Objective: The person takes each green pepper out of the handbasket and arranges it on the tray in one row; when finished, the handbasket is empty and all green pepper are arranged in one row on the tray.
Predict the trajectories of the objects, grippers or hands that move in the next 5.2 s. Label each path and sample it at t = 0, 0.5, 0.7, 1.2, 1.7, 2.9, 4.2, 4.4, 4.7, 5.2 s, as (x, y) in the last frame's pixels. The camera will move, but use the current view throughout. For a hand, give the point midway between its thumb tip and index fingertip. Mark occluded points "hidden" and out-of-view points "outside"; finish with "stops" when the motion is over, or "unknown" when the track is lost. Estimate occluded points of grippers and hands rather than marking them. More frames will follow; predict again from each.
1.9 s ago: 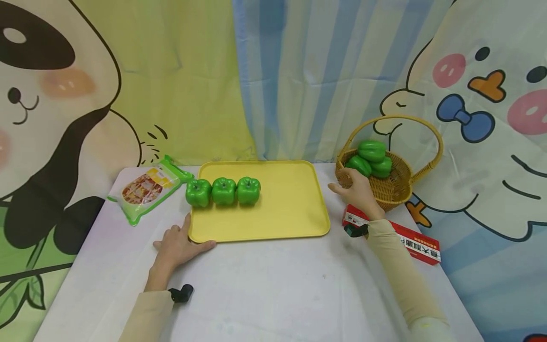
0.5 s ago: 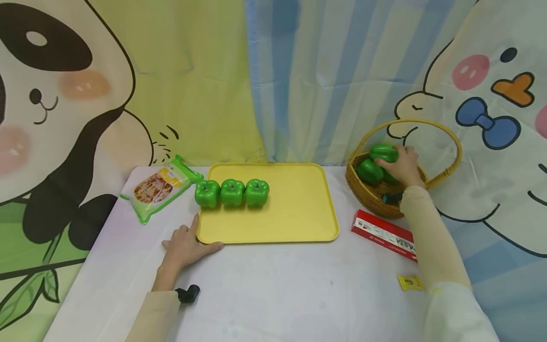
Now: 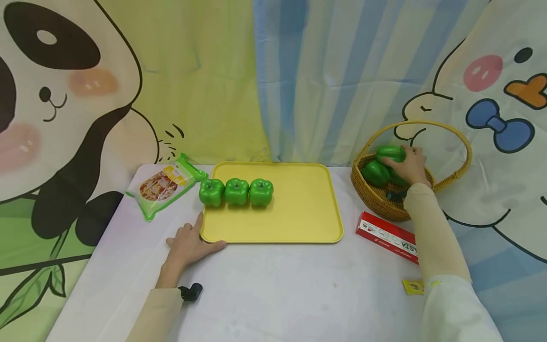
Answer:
green bell pepper: (391, 154) (392, 154) (392, 154) (390, 155) (394, 157) (385, 166) (336, 187) (328, 190) (319, 192) (306, 197)
right hand: (393, 150) (397, 151) (396, 149) (394, 151) (399, 152) (386, 161) (329, 185) (320, 187) (309, 190) (296, 196)

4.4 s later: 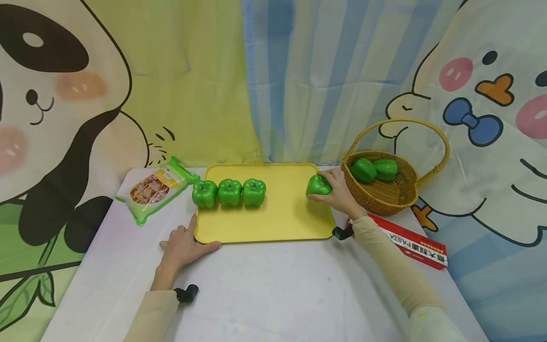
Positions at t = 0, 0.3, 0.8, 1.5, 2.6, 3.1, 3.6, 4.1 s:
green bell pepper: (319, 187) (311, 190) (298, 195) (283, 192) (277, 192) stops
right hand: (311, 185) (301, 188) (288, 195) (276, 192) (280, 190) (308, 187) (360, 164) (374, 154)

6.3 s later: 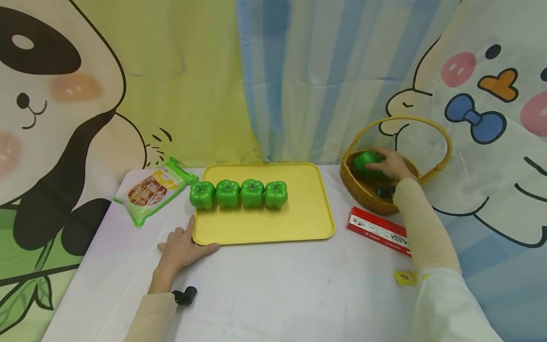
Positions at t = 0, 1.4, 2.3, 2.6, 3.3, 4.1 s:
green bell pepper: (368, 163) (354, 173) (315, 189) (308, 193) (301, 194) (299, 193)
right hand: (367, 157) (357, 174) (320, 190) (313, 192) (303, 193) (303, 192)

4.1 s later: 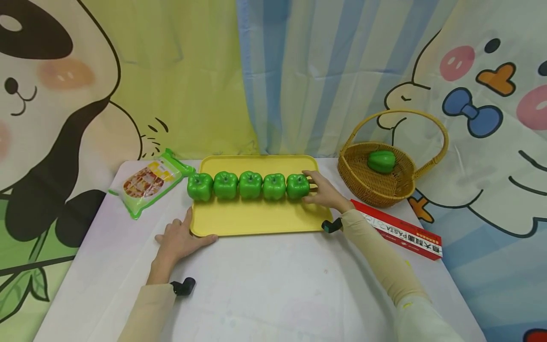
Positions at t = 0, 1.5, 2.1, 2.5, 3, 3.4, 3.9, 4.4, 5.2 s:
right hand: (301, 185) (369, 151) (380, 143) (384, 144) (385, 147) (379, 153) (376, 158) (374, 161) (371, 157)

